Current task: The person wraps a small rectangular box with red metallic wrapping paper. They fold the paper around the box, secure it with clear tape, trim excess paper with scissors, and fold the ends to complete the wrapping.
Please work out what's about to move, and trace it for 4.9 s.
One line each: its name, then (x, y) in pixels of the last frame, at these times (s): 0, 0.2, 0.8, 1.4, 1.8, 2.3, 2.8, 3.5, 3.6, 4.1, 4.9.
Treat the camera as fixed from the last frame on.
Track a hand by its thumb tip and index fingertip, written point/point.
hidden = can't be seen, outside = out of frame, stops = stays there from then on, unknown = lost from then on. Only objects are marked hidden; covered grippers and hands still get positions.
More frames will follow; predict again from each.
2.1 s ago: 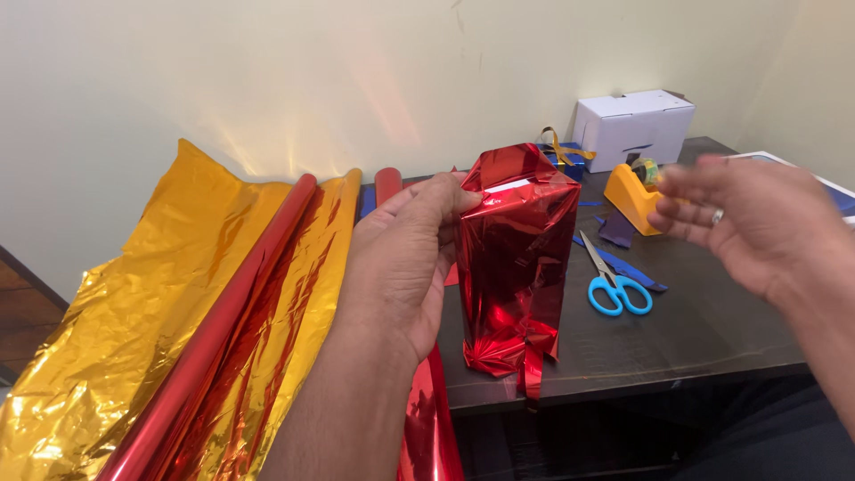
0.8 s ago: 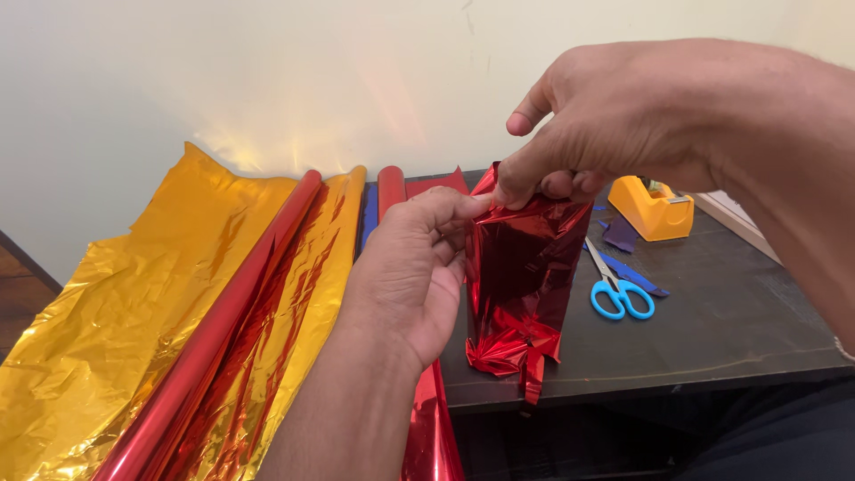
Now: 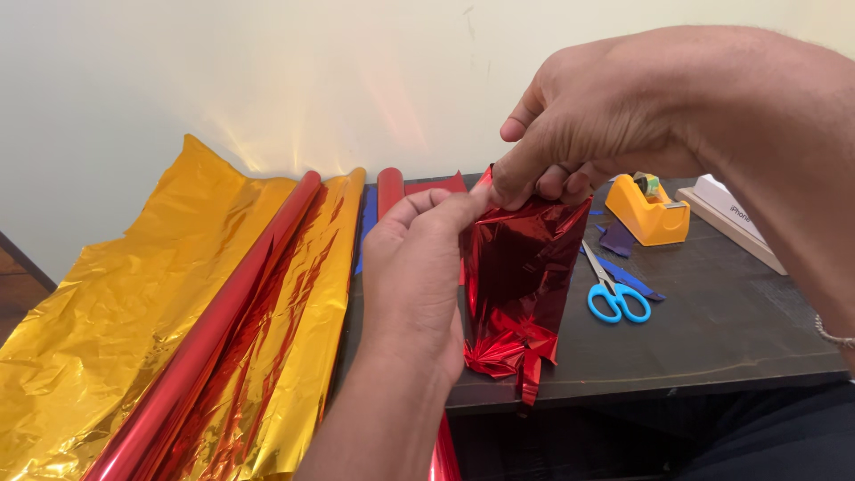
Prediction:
left hand: (477, 191)/(459, 202) (469, 188)/(458, 195) (475, 188)/(461, 201) (471, 184)/(487, 174) (486, 185)/(496, 172) (495, 189)/(490, 187) (495, 183)/(485, 193) (519, 204)/(515, 177) (517, 206)/(514, 184) (516, 207)/(503, 194) (518, 203)/(534, 178)
right hand: (501, 200)/(520, 147) (504, 195)/(522, 182) (517, 200)/(538, 170) (557, 176)/(545, 170) (562, 170)/(554, 172) (565, 189)/(552, 175) (565, 196)/(550, 183) (556, 196)/(551, 181) (555, 197)/(547, 181) (682, 185)/(694, 170) (677, 193)/(697, 201)

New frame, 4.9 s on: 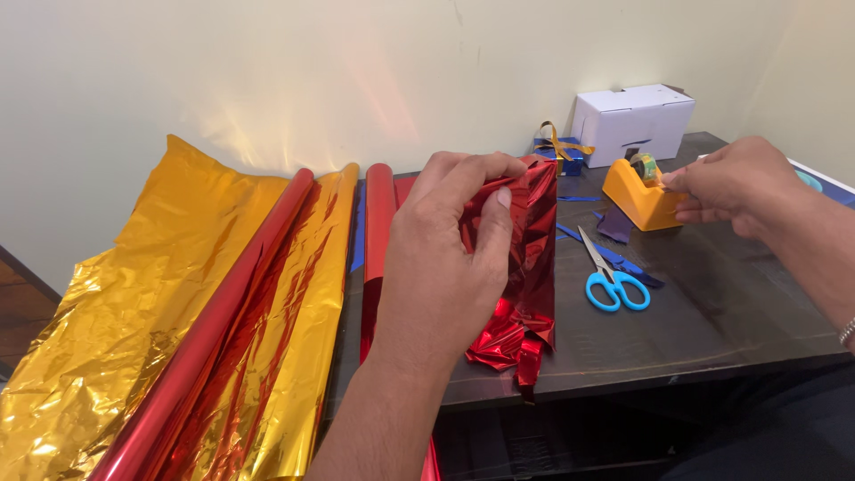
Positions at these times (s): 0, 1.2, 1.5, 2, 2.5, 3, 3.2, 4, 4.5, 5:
piece of clear tape: hidden hidden hidden hidden hidden (575, 144) (540, 155) (522, 172) (523, 173) (521, 180)
left hand: (502, 194)/(517, 168) (500, 193)/(516, 169) (500, 192)/(516, 168) (499, 194)/(514, 167) (501, 199)/(519, 172) (507, 198)/(523, 168) (509, 201)/(518, 169) (508, 211)/(490, 144) (510, 207)/(512, 163) (509, 204)/(508, 167)
right hand: (668, 178)/(688, 185) (696, 169)/(696, 176) (690, 184)/(695, 187) (680, 199)/(691, 202) (676, 218)/(704, 207) (609, 139)/(624, 102) (562, 145)/(586, 108) (529, 172)/(555, 145) (534, 173)/(549, 163) (521, 179)/(556, 170)

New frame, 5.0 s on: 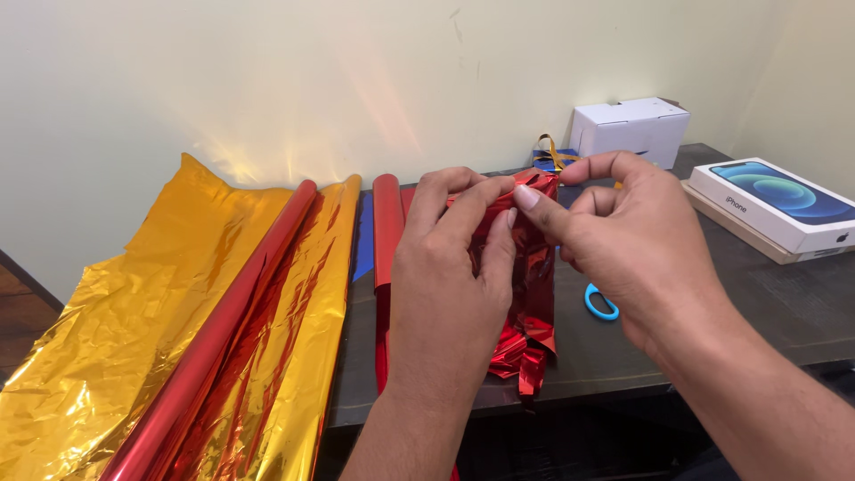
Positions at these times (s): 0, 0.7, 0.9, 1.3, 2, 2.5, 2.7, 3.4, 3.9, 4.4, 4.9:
box wrapped in red foil paper: (521, 278) (464, 225) (475, 216) (475, 197) (529, 170) (513, 207) (505, 221) (495, 242) (494, 242) (494, 239) (510, 214)
left hand: (507, 214)/(505, 179) (403, 169)/(396, 170) (383, 185)/(370, 192) (381, 207)/(375, 211) (440, 161)/(418, 94) (439, 130)/(442, 126) (440, 109)/(439, 120) (479, 131)/(487, 79) (467, 74)/(442, 56) (519, 215)/(476, 176) (506, 215)/(456, 189)
right hand: (519, 190)/(553, 181) (563, 235)/(590, 233) (552, 236)/(562, 242) (549, 212)/(521, 235) (579, 133)/(560, 113) (546, 173)/(525, 139) (537, 196)/(525, 154) (517, 221)/(501, 177) (526, 224)/(515, 184) (528, 230)/(520, 201) (540, 227)/(534, 210)

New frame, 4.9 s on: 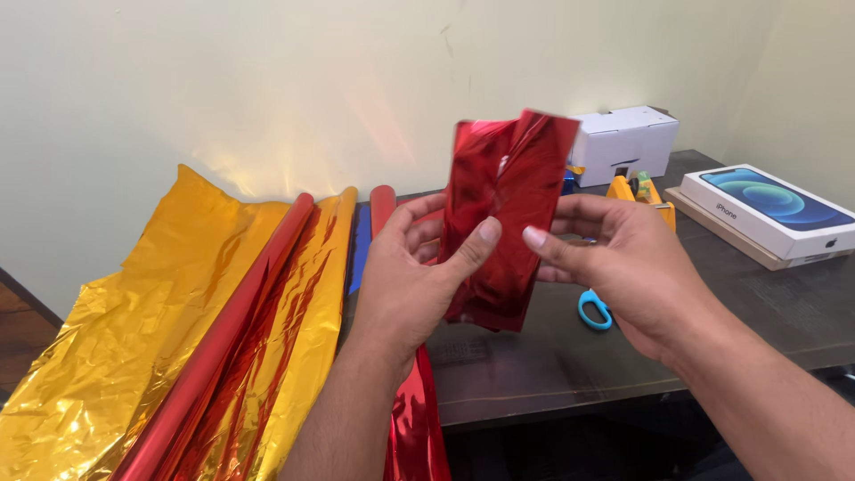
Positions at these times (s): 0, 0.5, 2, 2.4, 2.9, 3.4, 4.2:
box wrapped in red foil paper: (501, 223) (524, 184) (365, 250) (353, 253) (347, 256) (332, 239) (351, 242)
blue-handled scissors: (593, 305) hidden (593, 291) (581, 294) (575, 276) (553, 266) (491, 281)
left hand: (496, 225)/(449, 200) (467, 218)/(436, 215) (404, 231)/(372, 222) (393, 239)/(378, 237) (387, 233)/(357, 236) (379, 216)/(358, 226) (402, 222)/(378, 222)
right hand: (530, 235)/(525, 218) (541, 199)/(535, 188) (589, 318)/(617, 304) (589, 317)/(603, 282) (585, 293)/(598, 278) (531, 292)/(536, 275) (484, 297)/(471, 316)

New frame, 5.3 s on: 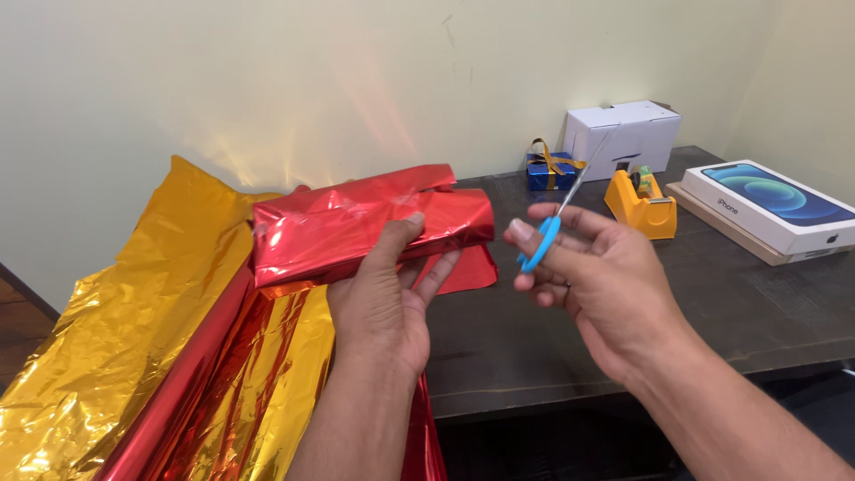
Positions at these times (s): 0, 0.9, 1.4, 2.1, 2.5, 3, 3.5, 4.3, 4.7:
box wrapped in red foil paper: (363, 227) (378, 236) (327, 224) (336, 226) (334, 226) (330, 229) (323, 226) (320, 230) (332, 227)
blue-handled scissors: (557, 216) (541, 202) (491, 282) (470, 274) (472, 276) (468, 288) (466, 286) (466, 295) (475, 281)
left hand: (416, 222)/(389, 212) (435, 219)/(374, 199) (380, 212)/(315, 227) (395, 208)/(332, 220) (396, 209)/(335, 219) (383, 207)/(325, 230) (383, 206)/(321, 229) (380, 209)/(323, 232) (392, 207)/(330, 225)
right hand: (524, 237)/(530, 218) (510, 219)/(520, 199) (485, 297)/(480, 325) (465, 283)/(449, 308) (463, 285)/(452, 310) (466, 312)/(443, 317) (461, 307)/(452, 323) (455, 320)/(460, 338) (473, 295)/(453, 316)

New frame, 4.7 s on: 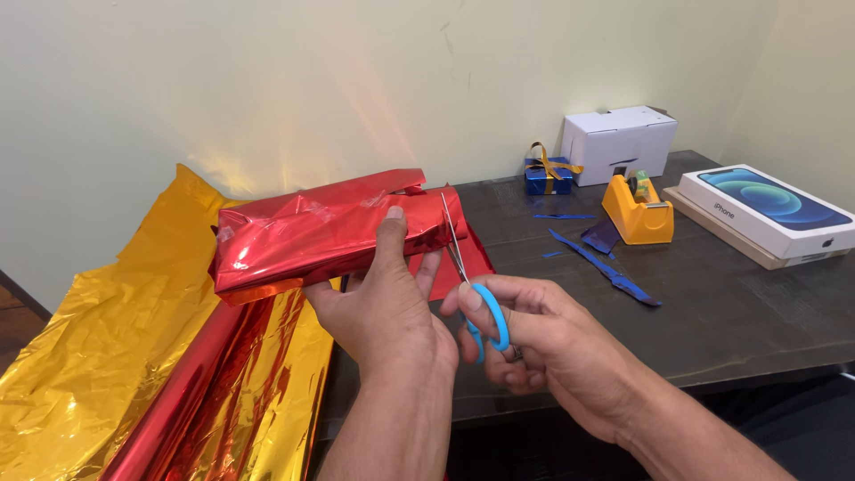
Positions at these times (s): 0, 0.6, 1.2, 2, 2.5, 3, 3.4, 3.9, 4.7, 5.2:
box wrapped in red foil paper: (329, 234) (320, 233) (302, 225) (291, 236) (299, 238) (315, 235) (311, 238) (312, 236) (331, 231) (342, 233)
blue-handled scissors: (472, 287) (470, 288) (474, 307) (468, 318) (464, 311) (466, 288) (466, 296) (465, 297) (476, 281) (482, 279)
left hand: (389, 214)/(327, 231) (389, 216)/(327, 234) (386, 207)/(298, 220) (379, 208)/(300, 224) (384, 209)/(304, 227) (403, 209)/(319, 229) (399, 210)/(318, 230) (399, 207)/(316, 230) (414, 208)/(332, 227) (425, 215)/(346, 227)
right hand: (470, 302)/(450, 322) (471, 316)/(456, 326) (472, 324)/(451, 332) (469, 334)/(447, 349) (464, 328)/(446, 344) (463, 313)/(442, 318) (462, 319)/(447, 333) (458, 325)/(441, 324) (478, 301)/(456, 312) (479, 297)/(457, 303)

